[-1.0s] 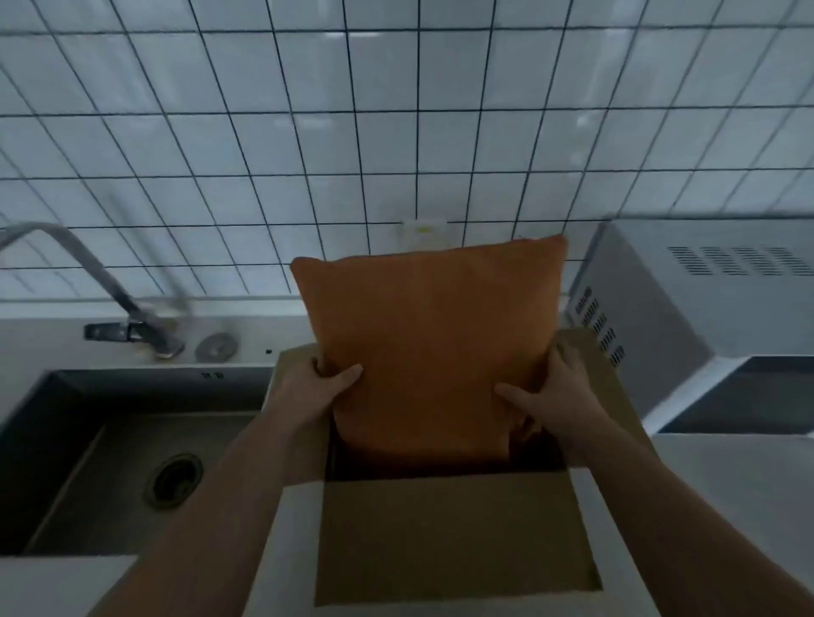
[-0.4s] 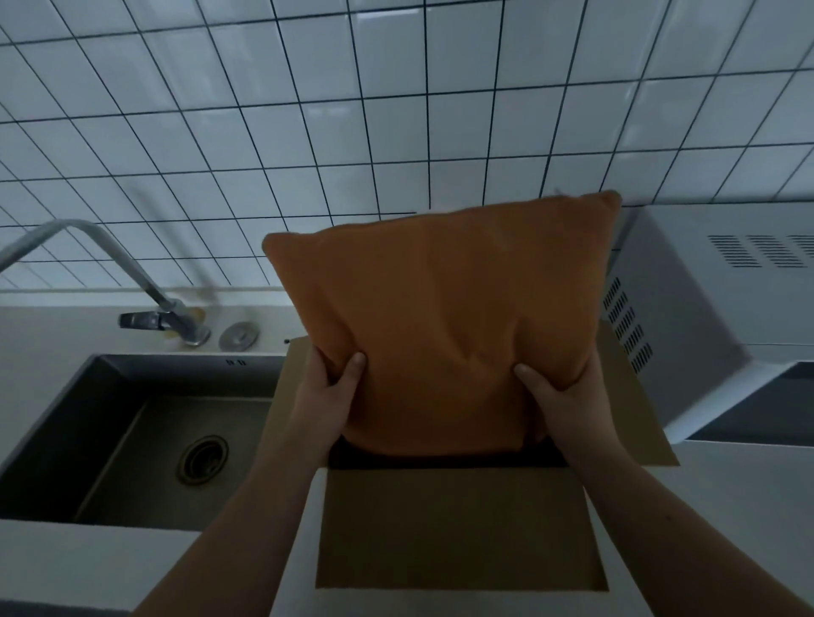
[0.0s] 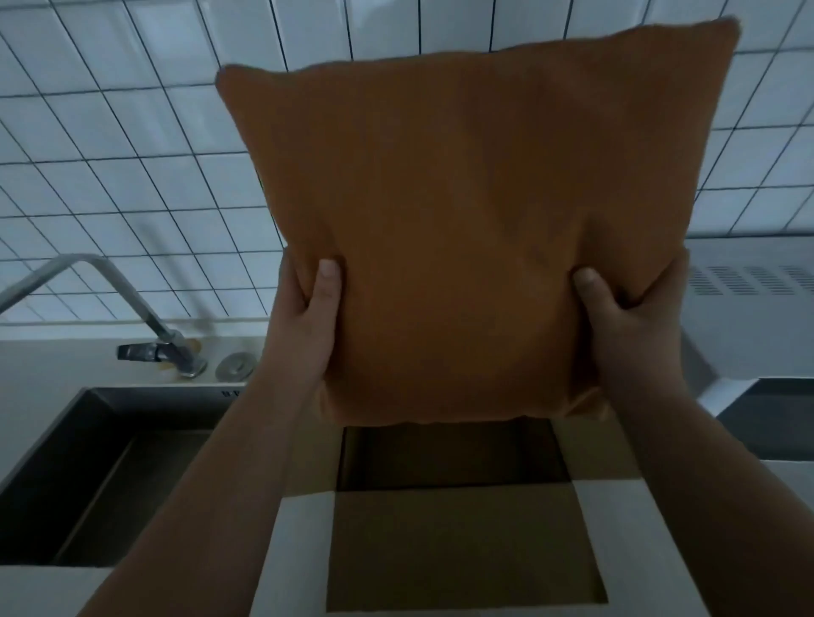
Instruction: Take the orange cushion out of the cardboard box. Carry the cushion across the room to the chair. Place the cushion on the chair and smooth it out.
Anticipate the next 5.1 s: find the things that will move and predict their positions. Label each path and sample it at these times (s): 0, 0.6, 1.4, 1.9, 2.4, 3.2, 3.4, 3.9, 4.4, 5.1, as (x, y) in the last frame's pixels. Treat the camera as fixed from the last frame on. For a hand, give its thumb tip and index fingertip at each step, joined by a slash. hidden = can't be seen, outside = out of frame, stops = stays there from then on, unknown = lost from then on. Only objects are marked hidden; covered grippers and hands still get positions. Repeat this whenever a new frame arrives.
orange square cushion: (466, 242) (624, 381) hidden hidden hidden hidden hidden hidden hidden hidden
left hand: (330, 249)/(314, 218) (451, 240)/(447, 192) unknown
right hand: (577, 265)/(648, 221) outside unknown

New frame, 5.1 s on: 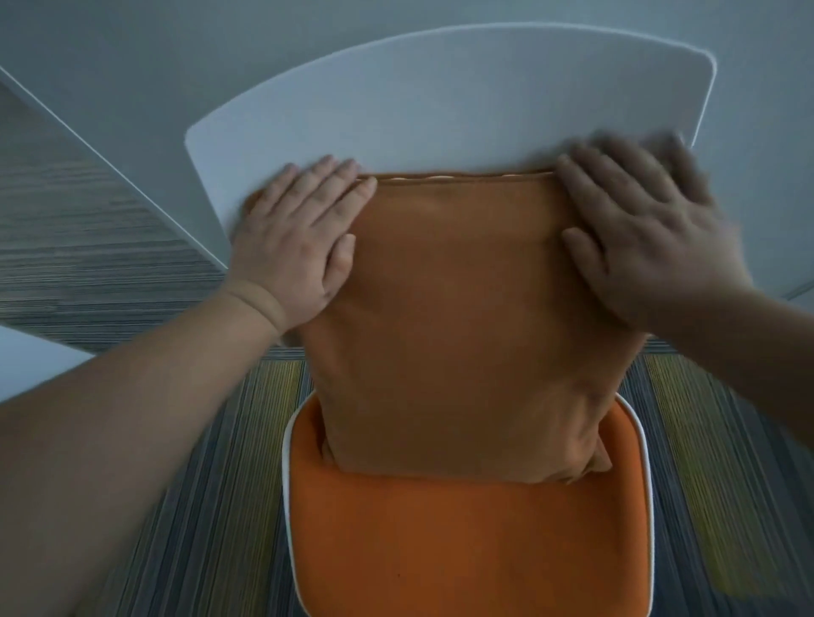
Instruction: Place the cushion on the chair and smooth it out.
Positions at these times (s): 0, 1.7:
left hand: (351, 234)/(363, 182) (332, 480)/(344, 465)
right hand: (567, 230)/(570, 164) (584, 454)/(566, 451)

